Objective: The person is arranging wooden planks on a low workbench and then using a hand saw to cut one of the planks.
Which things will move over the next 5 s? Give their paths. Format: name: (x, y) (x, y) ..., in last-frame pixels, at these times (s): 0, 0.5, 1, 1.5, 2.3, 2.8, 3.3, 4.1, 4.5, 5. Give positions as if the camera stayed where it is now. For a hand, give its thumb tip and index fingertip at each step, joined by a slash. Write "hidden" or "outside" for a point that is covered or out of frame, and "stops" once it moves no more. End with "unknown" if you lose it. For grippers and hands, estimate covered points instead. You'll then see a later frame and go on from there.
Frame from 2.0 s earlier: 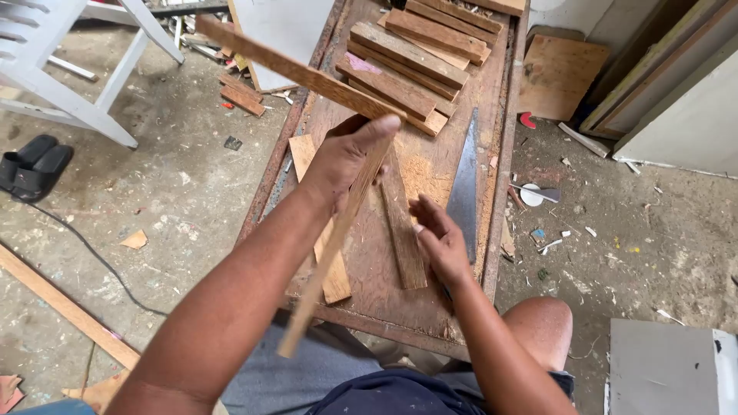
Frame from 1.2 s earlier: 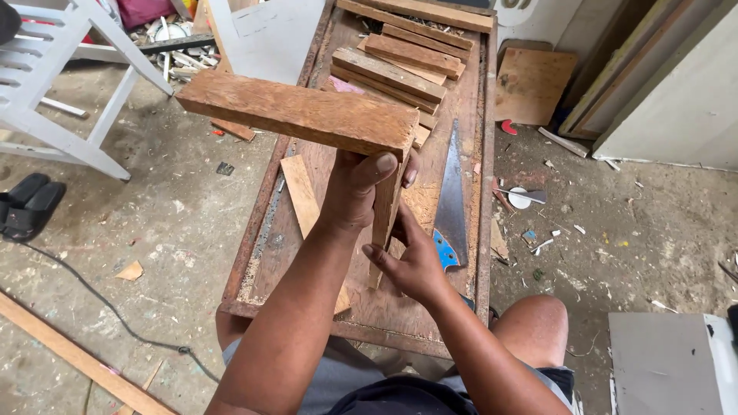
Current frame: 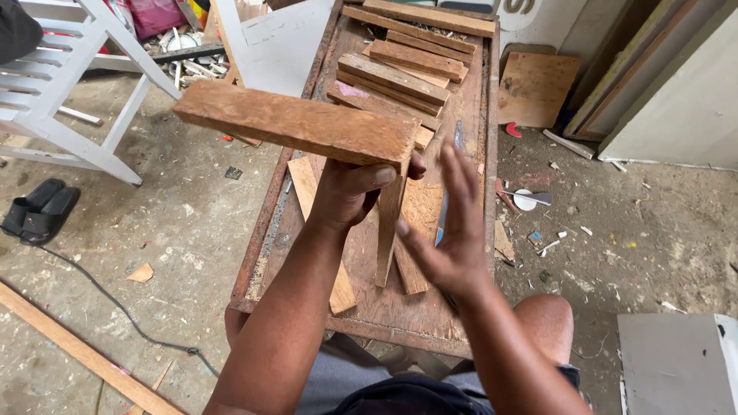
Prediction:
short wooden plank: (296, 122) (308, 105) (314, 105) (312, 107) (314, 98) (313, 93) (312, 97) (313, 95) (313, 95) (304, 99)
left hand: (396, 176)/(395, 138) (381, 153)/(402, 126) (367, 137)/(390, 119) (369, 148)/(385, 124) (383, 152)/(390, 127) (377, 148)/(386, 125) (381, 150)/(386, 123) (381, 150)/(388, 123) (378, 149)/(389, 122) (375, 154)/(384, 115)
right hand: (398, 215)/(443, 143) (383, 181)/(395, 129) (406, 168)/(394, 123) (391, 172)/(385, 132) (396, 159)/(384, 122) (384, 160)/(379, 122) (386, 164)/(385, 124) (388, 168)/(392, 116) (389, 165)/(388, 119) (395, 154)/(386, 120)

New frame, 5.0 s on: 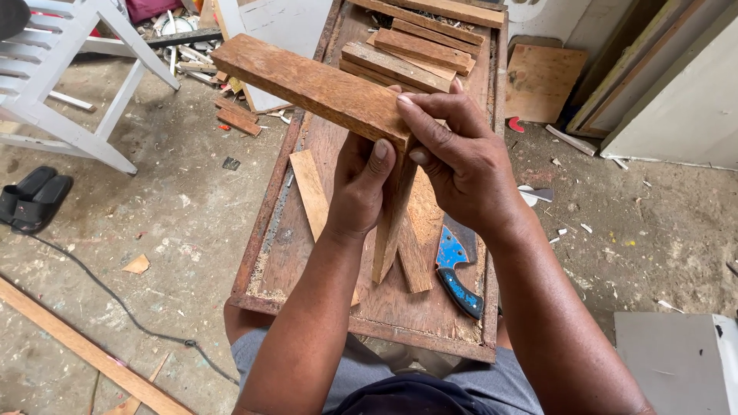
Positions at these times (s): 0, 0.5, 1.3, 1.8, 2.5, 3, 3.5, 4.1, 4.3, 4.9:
short wooden plank: (314, 88) (320, 87) (325, 90) (363, 78) (349, 84) (346, 80) (420, 94) (429, 85) (431, 92) (404, 98)
long light wooden plank: (392, 219) (393, 219) (397, 218) (389, 210) (372, 218) (368, 220) (367, 234) (359, 236) (356, 235) (349, 224)
left hand: (386, 146)/(395, 106) (396, 151)/(402, 113) (404, 158)/(395, 90) (376, 151)/(408, 88) (351, 150)/(388, 119) (337, 137)/(300, 94) (358, 143)/(367, 108) (350, 150)/(362, 138) (343, 149)/(359, 138) (328, 138)/(340, 135)
right hand: (406, 146)/(399, 111) (405, 145)/(402, 126) (427, 142)/(427, 98) (439, 175)/(443, 70) (381, 166)/(397, 90) (370, 163)/(383, 87) (376, 193)/(390, 115) (368, 193)/(373, 164) (362, 194)/(364, 161) (339, 249)/(363, 205)

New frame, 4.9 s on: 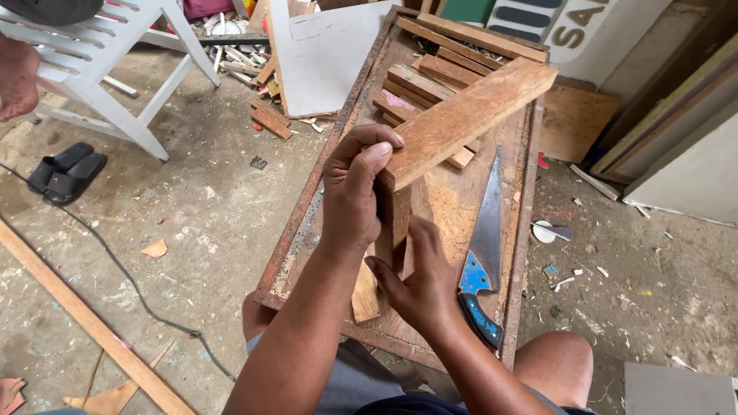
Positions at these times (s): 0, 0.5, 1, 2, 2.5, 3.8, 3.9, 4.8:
short wooden plank: (467, 121) (478, 117) (502, 122) (503, 126) (505, 128) (502, 126) (499, 126) (501, 132)
long light wooden plank: (394, 236) (402, 235) (418, 234) stops
left hand: (386, 150)/(397, 149) (413, 144)/(422, 143) (461, 186)/(454, 148) (455, 187)/(447, 151) (453, 188)/(447, 154) (451, 186)/(446, 151) (451, 187)/(444, 152) (446, 193)/(441, 156)
right hand: (370, 259)/(400, 218) (386, 246)/(398, 234) (405, 244)/(417, 233) (403, 246)/(417, 235) (403, 247)/(418, 235) (403, 246)/(416, 234) (403, 247)/(417, 236) (401, 255)/(416, 237)

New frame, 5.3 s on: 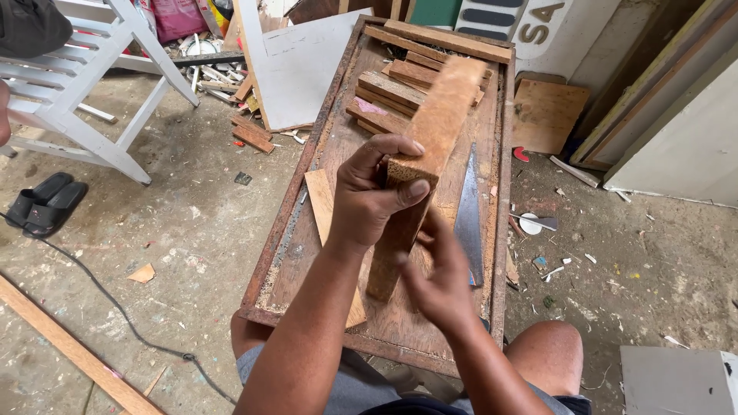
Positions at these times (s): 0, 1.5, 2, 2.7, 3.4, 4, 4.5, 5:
short wooden plank: (441, 119) (463, 131) (464, 133) (478, 135) (466, 139) (451, 134) (287, 76) (240, 187)
long light wooden plank: (394, 242) (425, 268) (450, 258) (467, 260) (465, 267) (463, 268) (361, 236) (343, 298)
left hand: (430, 192)/(414, 161) (521, 228)/(465, 181) (472, 228)/(490, 235) (514, 245)/(540, 224) (494, 238)/(528, 235) (525, 256)/(542, 207) (414, 104)/(390, 109) (323, 190)/(312, 200)
right hand: (396, 255)/(423, 205) (457, 145)/(459, 79) (459, 159)/(456, 80) (477, 161)/(482, 81) (472, 169)/(466, 81) (461, 171)/(458, 67) (392, 258)/(385, 241) (330, 280)/(348, 241)

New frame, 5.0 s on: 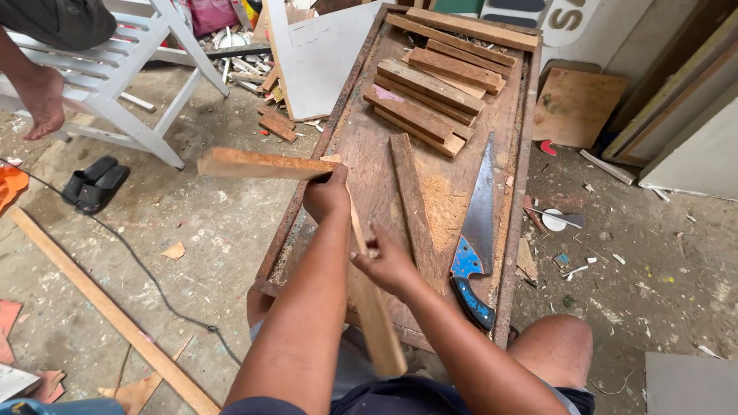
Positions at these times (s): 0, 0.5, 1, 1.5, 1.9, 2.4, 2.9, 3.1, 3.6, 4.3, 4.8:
short wooden plank: (271, 165) (265, 209) (269, 188) (318, 202) (336, 201) (337, 212) (342, 215) (350, 224) (271, 241) (232, 219) (293, 233)
long light wooden plank: (366, 277) (375, 294) (364, 296) (387, 304) (390, 304) (388, 305) (379, 303) (369, 306) (341, 309) (304, 284) (400, 232)
left hand: (350, 170)/(339, 181) (333, 191)/(323, 206) (341, 190)/(327, 200) (393, 199)/(378, 207) (396, 198)/(379, 207) (388, 226)/(364, 202) (371, 213)/(367, 199) (359, 222)/(345, 201) (293, 244)/(288, 235) (259, 230)/(243, 223) (291, 287)/(290, 284)
right hand: (353, 257)/(373, 221) (367, 274)/(361, 245) (372, 278)/(380, 241) (393, 239)/(384, 173) (391, 217)/(385, 186) (378, 217)/(375, 197) (368, 219)/(363, 198) (367, 252)/(395, 215) (348, 279)/(355, 260) (329, 327)/(310, 285) (432, 258)/(406, 231)

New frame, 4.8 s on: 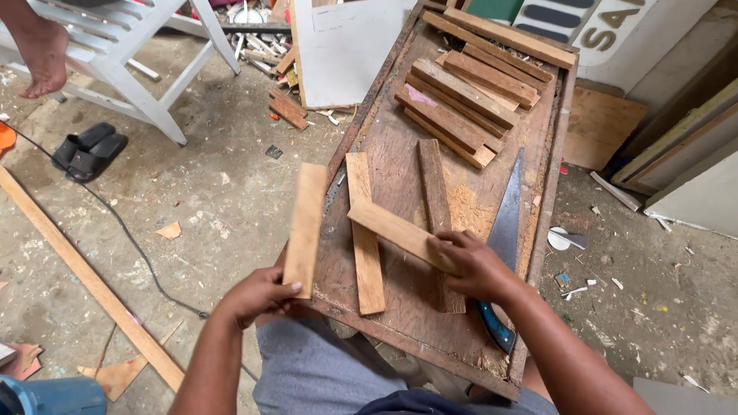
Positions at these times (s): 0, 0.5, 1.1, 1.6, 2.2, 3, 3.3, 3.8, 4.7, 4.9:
short wooden plank: (306, 231) (319, 254) (334, 234) stops
long light wooden plank: (421, 244) (410, 248) (410, 248) (395, 252) (388, 252) (381, 247) (382, 247) (383, 247) (376, 252) (374, 253)
brown wooden plank with pink mark: (439, 119) (439, 119) (439, 119) (439, 119) (439, 119) (439, 117) (465, 131) (544, 181) (493, 216) (494, 215)
left hand: (299, 288)/(297, 284) (309, 296)/(297, 291) (331, 275)/(311, 278) (325, 246)/(303, 225) (318, 255)/(297, 244) (452, 235)/(422, 223) (453, 236)/(424, 224) (475, 254)/(468, 226) (463, 262)/(462, 238) (461, 263)/(460, 238)
right hand: (452, 275)/(426, 244) (434, 266)/(406, 239) (432, 267)/(404, 238) (416, 272)/(391, 241) (466, 266)/(482, 244) (456, 161)/(468, 136) (488, 174)/(487, 172) (514, 252)/(513, 221) (467, 265)/(469, 235) (490, 264)/(481, 225)

